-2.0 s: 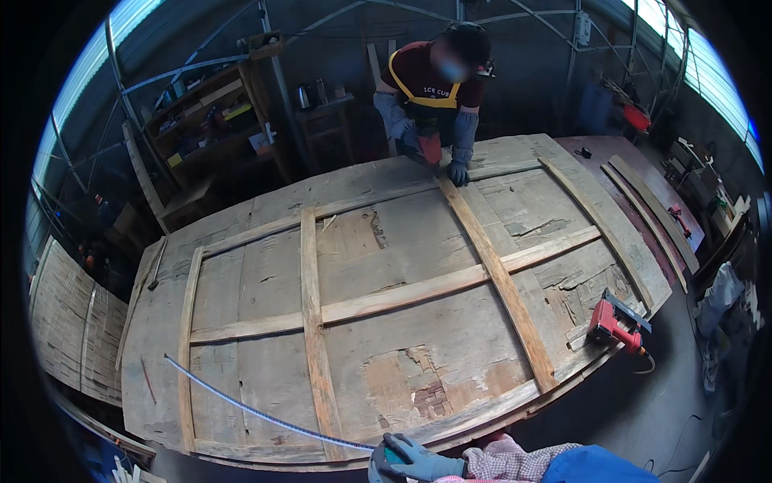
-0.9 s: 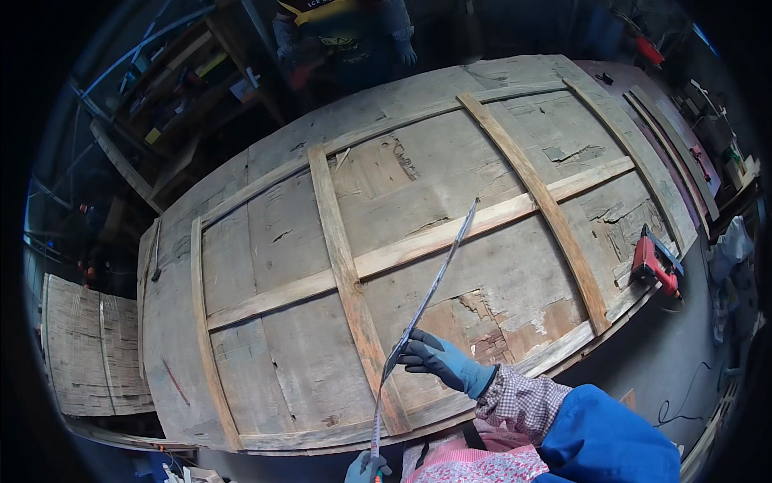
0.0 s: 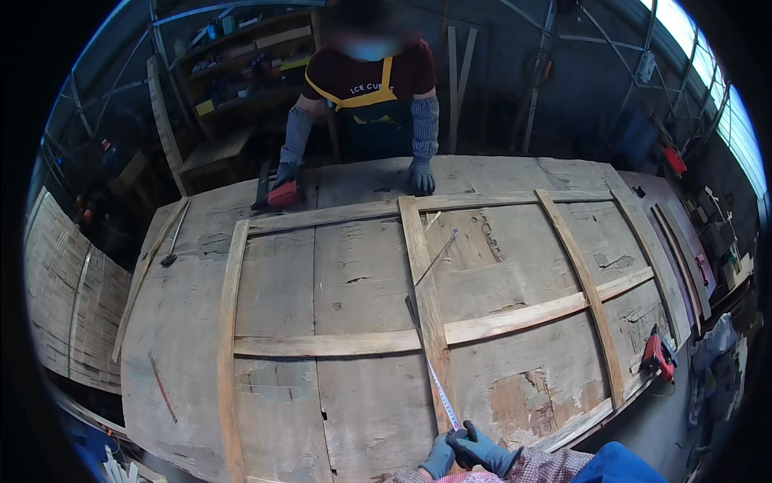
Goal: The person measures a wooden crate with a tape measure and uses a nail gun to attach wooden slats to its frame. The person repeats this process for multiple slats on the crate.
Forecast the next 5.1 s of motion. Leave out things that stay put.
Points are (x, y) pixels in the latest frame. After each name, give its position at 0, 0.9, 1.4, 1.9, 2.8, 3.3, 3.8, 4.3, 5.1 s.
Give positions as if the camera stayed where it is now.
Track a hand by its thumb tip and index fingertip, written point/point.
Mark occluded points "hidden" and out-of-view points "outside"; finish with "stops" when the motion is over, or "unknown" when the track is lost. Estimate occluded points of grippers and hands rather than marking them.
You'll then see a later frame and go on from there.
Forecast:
teal and orange tape measure: (460, 438) (529, 295) (489, 242) (464, 226) (451, 225) stops
left hand: (456, 430)/(463, 431) (346, 273)/(344, 274) (356, 286)/(337, 273) (354, 288)/(335, 275) (346, 292)/(330, 278) (345, 291)/(329, 277) unknown
right hand: (450, 441)/(464, 427) (523, 291)/(522, 297) (479, 241)/(479, 246) (456, 224)/(457, 230) (442, 222)/(445, 228) stops

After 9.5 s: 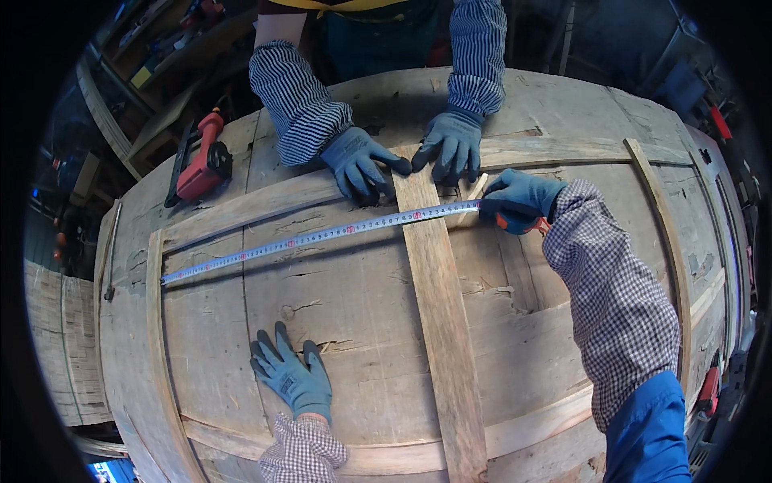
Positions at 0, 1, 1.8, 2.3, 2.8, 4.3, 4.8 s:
teal and orange tape measure: (505, 215) (497, 220) (508, 214) (514, 212) (527, 210) (572, 480) outside
left hand: (305, 346)/(277, 326) (320, 366)/(272, 326) (320, 451)/(283, 415) (267, 415)/(224, 391) (190, 402)/(161, 407) (200, 392)/(178, 395) outside
right hand: (486, 208)/(491, 216) (480, 210)/(484, 219) (487, 201)/(489, 205) (496, 205)/(495, 201) (519, 218)/(503, 205) outside outside

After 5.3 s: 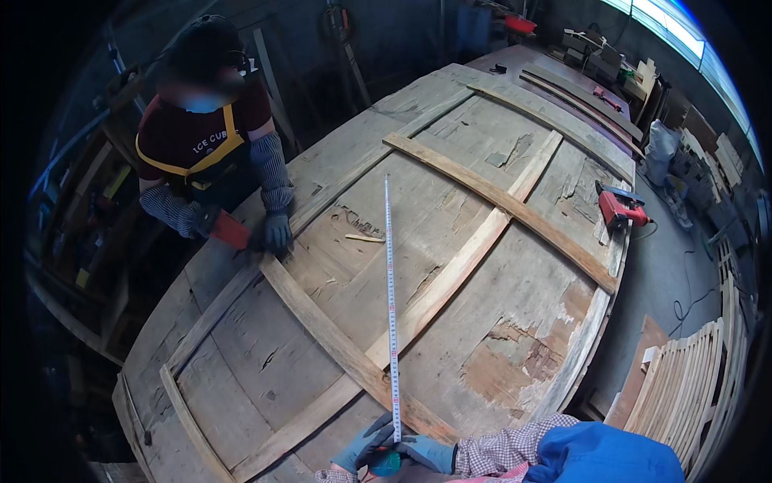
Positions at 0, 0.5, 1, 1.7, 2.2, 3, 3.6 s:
teal and orange tape measure: (385, 462) (406, 473) (349, 458) (308, 438) (304, 438) (299, 423) (301, 419)
left hand: (395, 434)/(396, 416) (414, 454)/(420, 449) (351, 442)/(359, 449) (309, 430)/(314, 433) (300, 434)/(306, 437) (300, 423)/(301, 423) (301, 417)/(301, 415)
right hand: (398, 454)/(389, 450) (407, 464)/(397, 459) (371, 364)/(371, 370) (424, 303)/(424, 309) (415, 303)/(415, 309) (418, 294)/(419, 300) (423, 290)/(425, 297)

